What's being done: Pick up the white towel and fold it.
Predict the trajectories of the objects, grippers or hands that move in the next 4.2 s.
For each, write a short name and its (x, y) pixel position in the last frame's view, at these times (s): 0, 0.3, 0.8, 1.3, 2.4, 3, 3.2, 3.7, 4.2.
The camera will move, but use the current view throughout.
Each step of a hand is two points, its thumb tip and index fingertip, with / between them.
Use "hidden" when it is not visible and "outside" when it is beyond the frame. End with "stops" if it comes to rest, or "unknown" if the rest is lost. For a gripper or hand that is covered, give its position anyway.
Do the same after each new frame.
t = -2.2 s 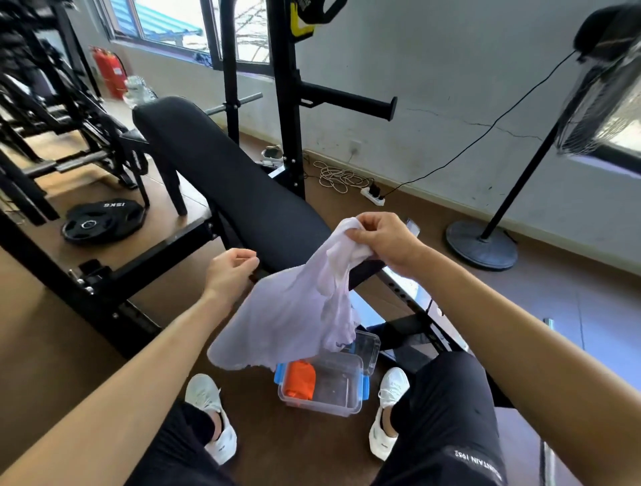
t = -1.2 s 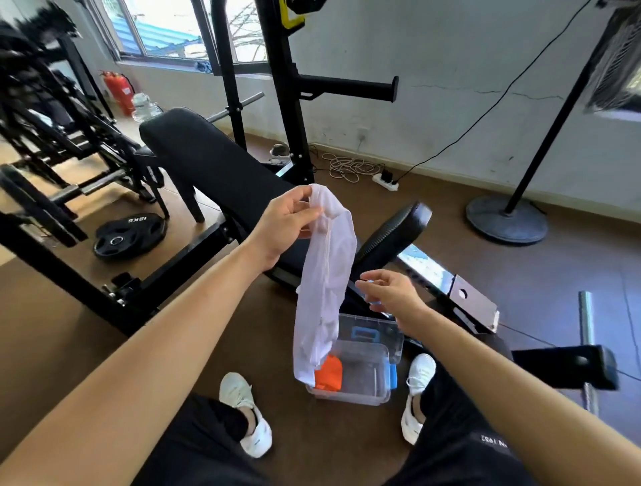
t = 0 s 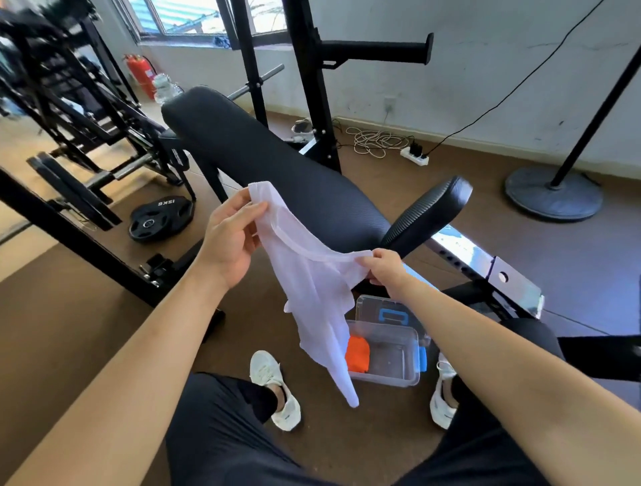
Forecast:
white towel: (316, 286) (328, 294) (347, 288) (349, 301) (360, 286) (353, 305) (355, 316) (366, 310) (381, 306)
left hand: (264, 201)/(273, 190) (274, 238)/(280, 230) (260, 226)/(266, 230) (282, 258)/(279, 243) (271, 210)/(273, 215) (350, 210)/(345, 221) (363, 210)/(358, 219) (330, 235)/(334, 229) (379, 266)/(379, 263)
right hand: (359, 262)/(366, 265) (395, 246)/(397, 244) (420, 208)/(416, 199) (433, 237)/(428, 238) (423, 210)/(425, 213) (369, 208)/(377, 208) (362, 221)/(362, 219) (383, 226)/(385, 220) (420, 225)/(414, 217)

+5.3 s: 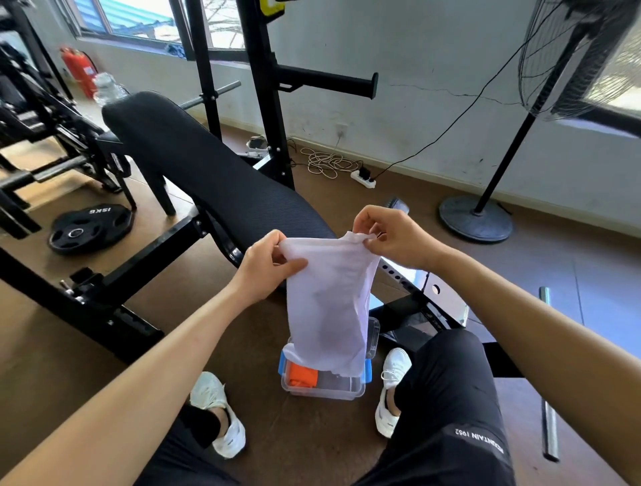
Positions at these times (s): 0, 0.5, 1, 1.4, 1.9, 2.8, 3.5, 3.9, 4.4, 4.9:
white towel: (327, 303) (319, 304) (345, 283) (350, 284) (347, 271) (334, 290) (368, 279) (369, 277) (348, 286) (359, 273)
left hand: (305, 260)/(286, 256) (298, 234)/(290, 223) (355, 266)/(341, 254) (322, 250)/(319, 251) (342, 293)/(342, 264) (306, 290)/(298, 278) (343, 268)/(340, 281) (332, 275)/(329, 270) (308, 303)/(317, 284) (337, 316)/(336, 272)
right hand: (375, 244)/(358, 237) (377, 223)/(340, 228) (362, 203)/(338, 202) (384, 192)/(366, 192) (365, 177)/(359, 175) (367, 193)/(375, 195) (364, 203)/(370, 202) (389, 187)/(398, 193) (381, 192)/(389, 197) (364, 204)/(373, 206)

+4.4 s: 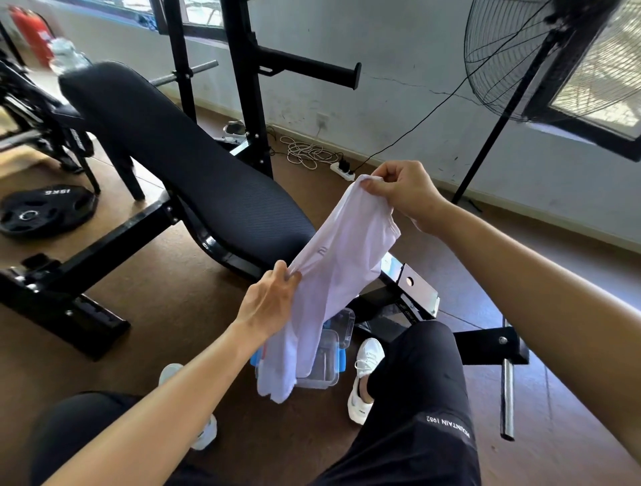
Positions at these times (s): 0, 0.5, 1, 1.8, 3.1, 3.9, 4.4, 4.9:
white towel: (325, 276) (337, 263) (349, 270) (310, 280) (334, 280) (282, 311) (293, 295) (295, 268)
left hand: (285, 293)/(294, 273) (313, 306)/(313, 262) (311, 308)/(298, 301) (260, 285)/(259, 277) (283, 298)/(287, 299) (266, 251)/(271, 252) (240, 253)/(239, 254) (245, 258)/(238, 240)
right hand: (361, 182)/(369, 187) (345, 192)/(353, 195) (377, 193)/(386, 195) (377, 190)/(380, 190) (406, 177)/(404, 178) (310, 319)/(300, 332) (333, 262)/(339, 269) (334, 239)/(325, 224)

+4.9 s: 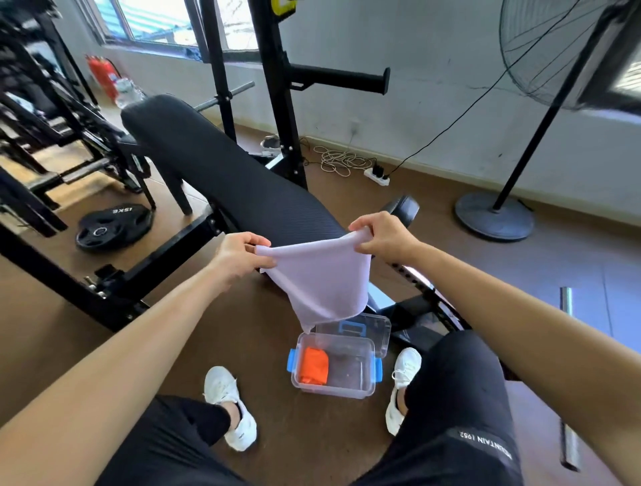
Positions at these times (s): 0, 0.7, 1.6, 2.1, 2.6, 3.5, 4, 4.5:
white towel: (324, 276) (335, 296) (344, 319) (348, 307) (331, 307) (402, 279) (395, 302) (367, 321)
left hand: (275, 267)/(269, 250) (282, 246)/(279, 253) (324, 252)/(349, 268) (338, 282)/(337, 270) (336, 261)/(330, 261) (369, 329)/(364, 319) (357, 348)/(350, 340) (307, 319)/(304, 314)
right hand: (361, 247)/(352, 231) (364, 236)/(374, 240) (335, 270)/(344, 261) (357, 271)/(357, 261) (346, 273)/(338, 255) (437, 226)/(427, 215) (455, 241)/(445, 226) (436, 298)/(425, 283)

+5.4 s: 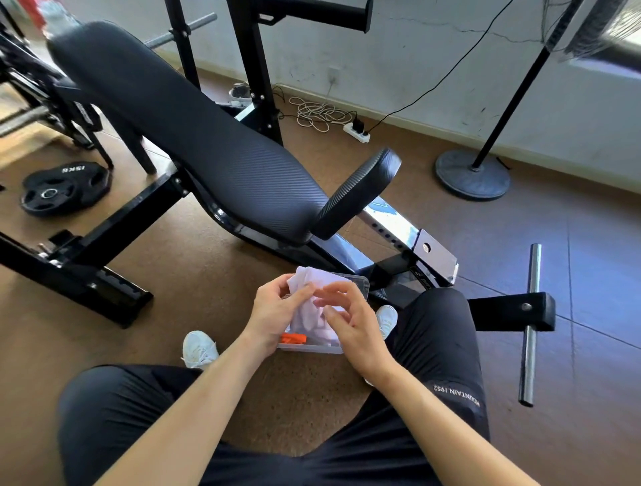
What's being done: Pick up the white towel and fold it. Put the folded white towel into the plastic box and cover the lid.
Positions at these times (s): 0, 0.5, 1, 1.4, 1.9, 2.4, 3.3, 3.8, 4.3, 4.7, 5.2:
white towel: (312, 306) (295, 322) (289, 324) (306, 321) (318, 311) (325, 321) (312, 322) (319, 318) (316, 325) stops
left hand: (316, 284)/(315, 282) (285, 296)/(295, 289) (272, 280)/(276, 279) (286, 305)/(288, 294) (320, 343)/(325, 305) (309, 299)/(308, 276) (312, 318)/(304, 315) (312, 322)/(308, 317) (311, 336)/(316, 323) (321, 340)/(323, 328) (310, 314)/(313, 315)
right hand: (327, 307)/(324, 291) (320, 325)/(316, 307) (320, 332)/(298, 312) (337, 321)/(318, 297) (322, 298)/(328, 294) (339, 319)/(328, 301) (314, 318)/(317, 305) (325, 313)/(327, 307) (319, 323)/(323, 313) (327, 343)/(321, 327) (340, 297)/(338, 298)

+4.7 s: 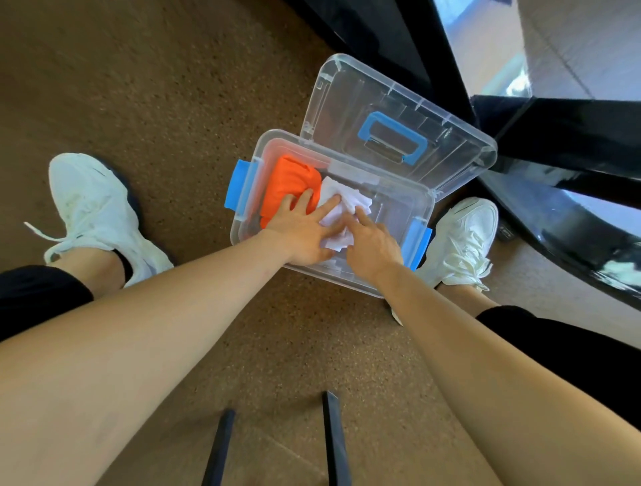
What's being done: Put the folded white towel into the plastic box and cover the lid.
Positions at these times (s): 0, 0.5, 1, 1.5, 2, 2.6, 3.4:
clear plastic box with blue latches: (330, 214) (330, 214) (330, 214) (330, 214) (330, 214) (283, 190) (281, 192)
clear lid with blue handle: (395, 134) (395, 134) (405, 135) (370, 157) (335, 221) (275, 194) (270, 196)
left hand: (338, 247)/(348, 217) (332, 209)/(338, 205) (359, 103)/(349, 75) (257, 105)/(262, 103) (247, 212)/(235, 200) (195, 222)/(184, 225) (184, 216)/(164, 189)
right hand: (348, 249)/(344, 212) (422, 189)/(414, 187) (503, 162)/(481, 165) (489, 181)/(468, 197) (402, 268)/(412, 265) (355, 212)/(363, 198) (348, 218)/(368, 200)

